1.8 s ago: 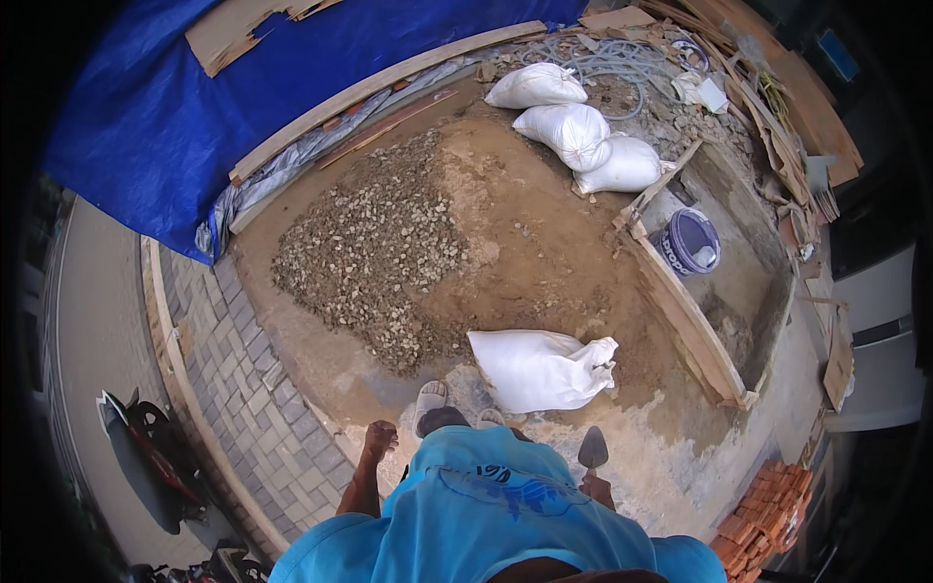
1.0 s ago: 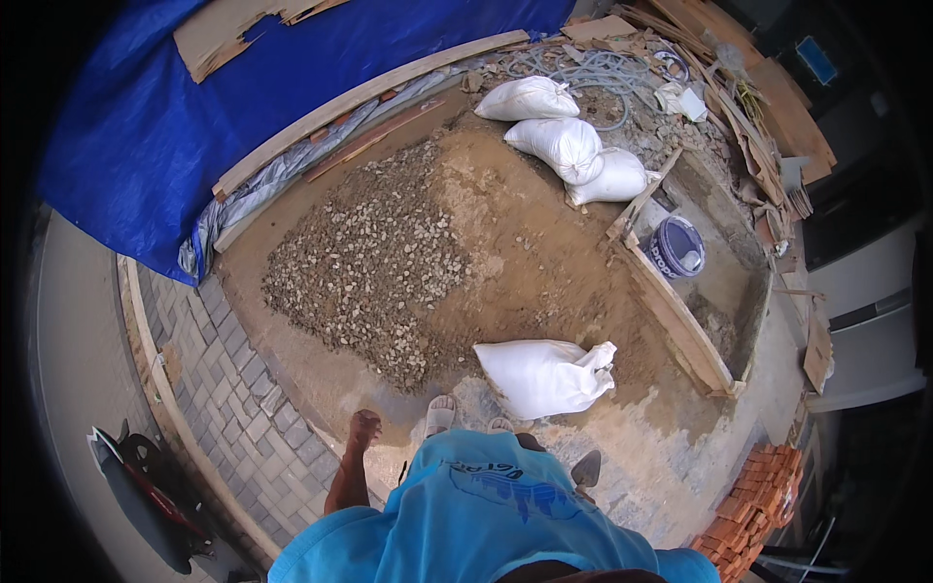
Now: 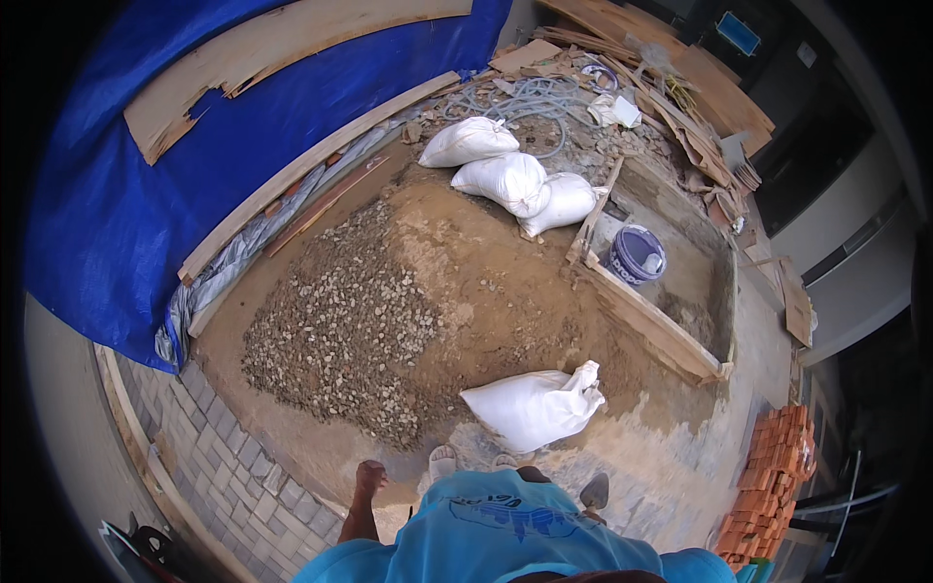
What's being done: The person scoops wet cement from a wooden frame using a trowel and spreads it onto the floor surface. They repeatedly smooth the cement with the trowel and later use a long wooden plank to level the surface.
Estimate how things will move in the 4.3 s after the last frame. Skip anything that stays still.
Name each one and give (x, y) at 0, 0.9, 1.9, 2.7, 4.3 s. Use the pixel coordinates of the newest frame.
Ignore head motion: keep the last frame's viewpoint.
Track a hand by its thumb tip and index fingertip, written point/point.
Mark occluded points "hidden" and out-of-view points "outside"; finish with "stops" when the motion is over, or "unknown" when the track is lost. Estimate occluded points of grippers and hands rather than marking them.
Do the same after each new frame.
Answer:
metal trowel with wooden handle: (595, 496) (580, 505) (591, 531) (638, 518) (668, 531)
left hand: (381, 468)/(382, 467) (370, 463)/(372, 461) (394, 453)/(395, 452) (503, 456)/(503, 456) (632, 407)/(630, 406)
right hand: (576, 494)/(574, 497) (563, 523)/(562, 527) (574, 548)/(572, 551) (627, 529)/(624, 527) (669, 534)/(656, 548)

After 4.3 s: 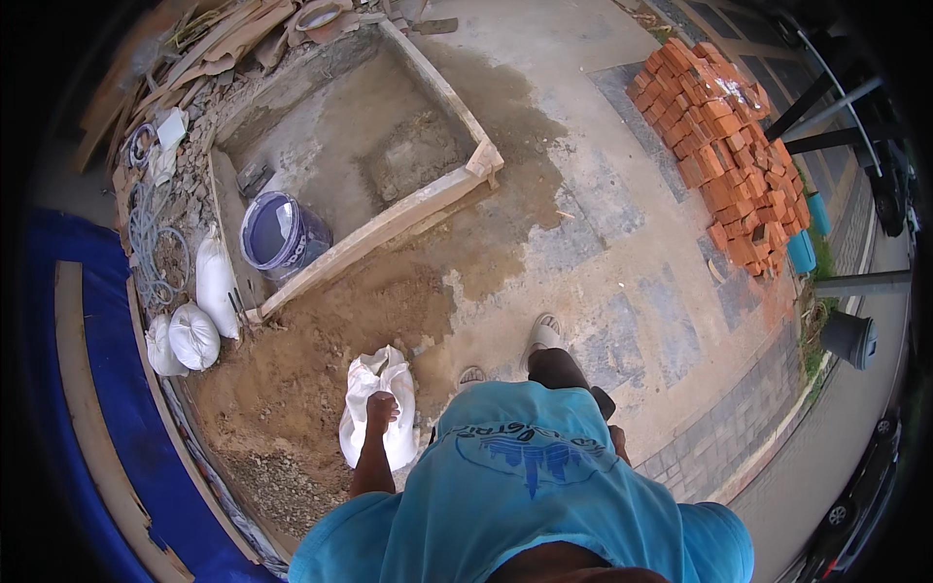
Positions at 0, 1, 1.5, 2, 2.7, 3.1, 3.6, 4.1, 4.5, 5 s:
metal trowel with wooden handle: (602, 407) (648, 285) (661, 237) (661, 100) (641, 81) (621, 52) (589, 22) outside outside outside
left hand: (393, 396)/(393, 394) (455, 276)/(456, 275) (450, 183)/(450, 185) (557, 194)/(557, 195) (519, 95)/(519, 98) (476, 60)/(475, 64) (494, 79)/(493, 81) (501, 44)/(500, 48) (497, 52)/(497, 58) (424, 34)/(422, 38)
right hand: (600, 419)/(603, 433) (653, 293)/(654, 311) (666, 255)/(667, 255) (672, 117)/(674, 121) (647, 84)/(655, 96) (630, 57)/(638, 67) (603, 25)/(608, 28) outside outside outside

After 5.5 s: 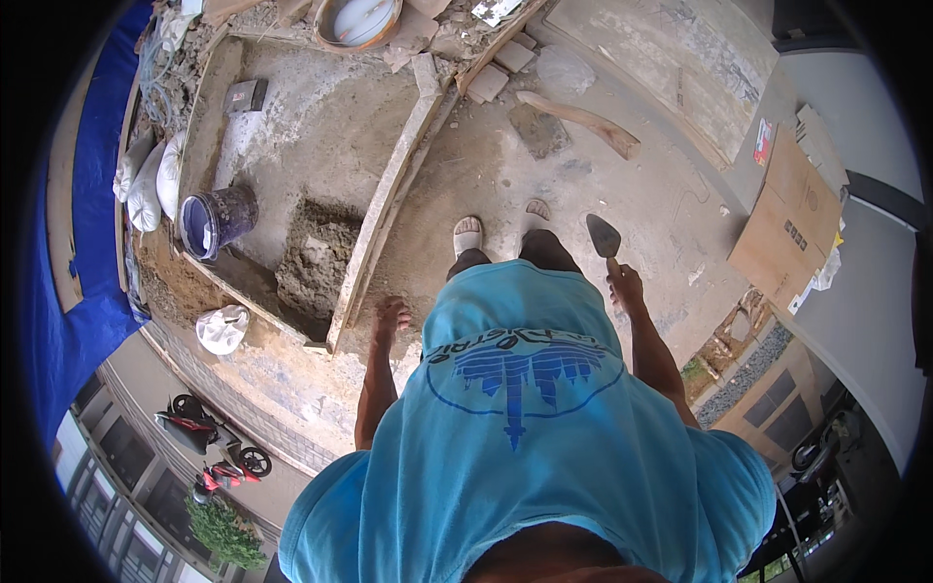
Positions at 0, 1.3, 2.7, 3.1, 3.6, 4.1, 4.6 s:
metal trowel with wooden handle: (605, 243) (572, 248) (509, 240) (481, 171) (454, 191) (477, 158) (473, 151)
left hand: (399, 301)/(400, 298) (368, 293)/(369, 288) (379, 169)/(378, 178) stops
right hand: (609, 267)/(609, 275) (578, 281)/(581, 282) (514, 284)/(515, 268) (497, 198)/(497, 186) (480, 220)/(480, 208) (480, 188)/(486, 183) (471, 188)/(477, 186)

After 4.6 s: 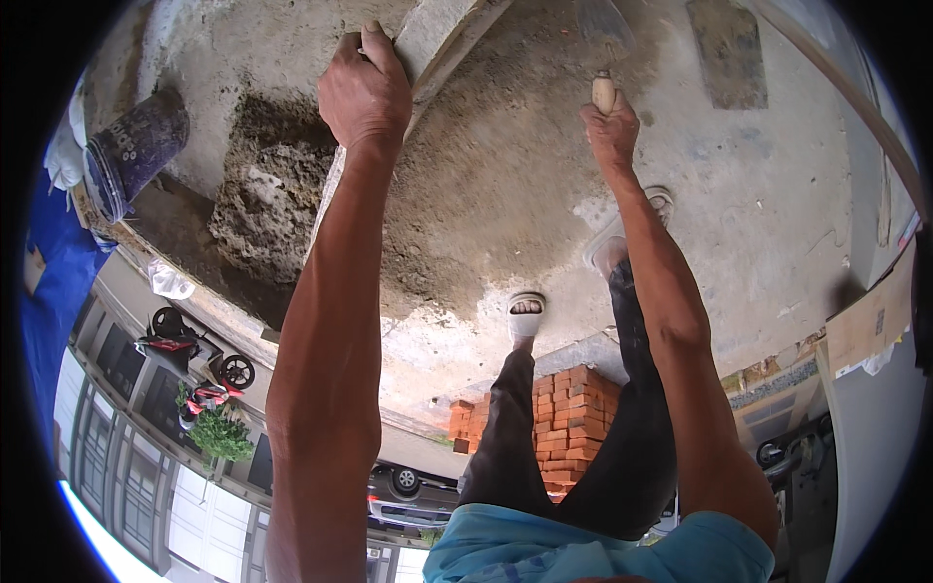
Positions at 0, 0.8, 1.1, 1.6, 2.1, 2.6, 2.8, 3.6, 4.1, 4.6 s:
metal trowel with wooden handle: (605, 36) (570, 46) (654, 24) (645, 20) (645, 17) (639, 17) (564, 41) (574, 47) (543, 98) (624, 2)
right hand: (584, 106)/(594, 105) (576, 104)/(587, 95) (585, 82)/(594, 77) (590, 83)/(598, 81) (588, 83)/(594, 79) (589, 86)/(595, 84) (584, 105)/(591, 102) (582, 97)/(589, 96) (573, 152)/(576, 145) (615, 68)/(626, 62)

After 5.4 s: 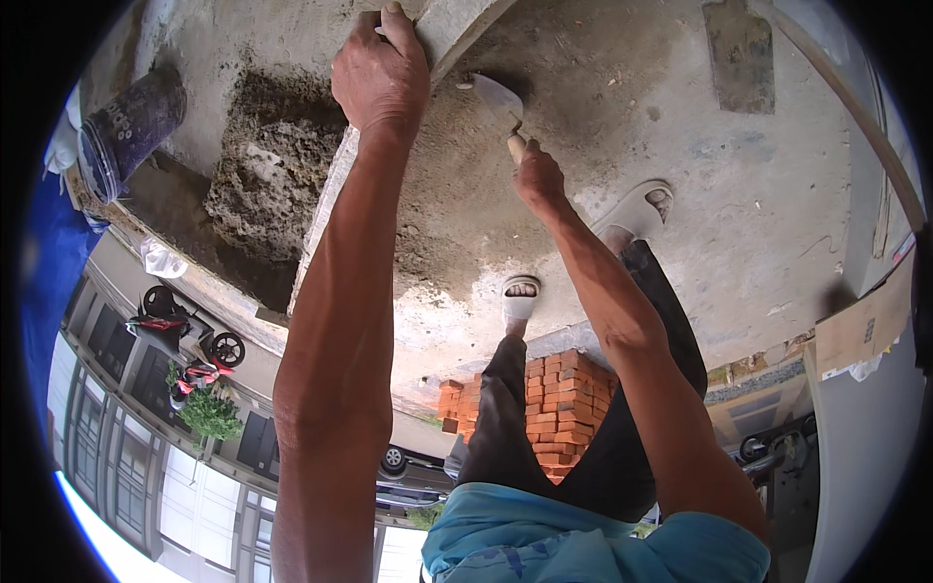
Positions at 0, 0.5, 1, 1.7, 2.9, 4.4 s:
metal trowel with wooden handle: (503, 106) (506, 92) (532, 89) (503, 138) (483, 168) (512, 124)
left hand: (395, 7)/(391, 34) (386, 1)/(368, 15) (388, 1)/(369, 19) outside/(363, 13) outside/(379, 12) outside/(372, 17)
right hand: (522, 168)/(530, 152) (522, 159)/(534, 145) (523, 165)/(535, 152) (534, 189)/(539, 177) (519, 202)/(526, 189) (553, 174)/(559, 163)

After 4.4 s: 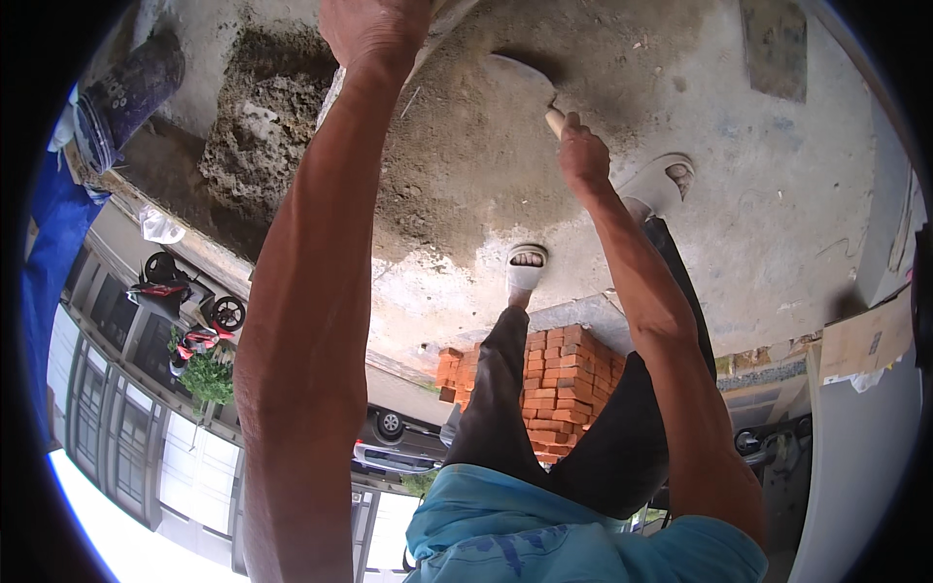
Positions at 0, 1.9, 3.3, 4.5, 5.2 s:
metal trowel with wooden handle: (529, 83) (612, 51) (548, 79) (509, 120) (530, 80)
right hand: (570, 139)/(577, 127) (608, 120)/(622, 112) (572, 145)/(585, 134) (537, 176)/(546, 163) (533, 152)/(549, 138)

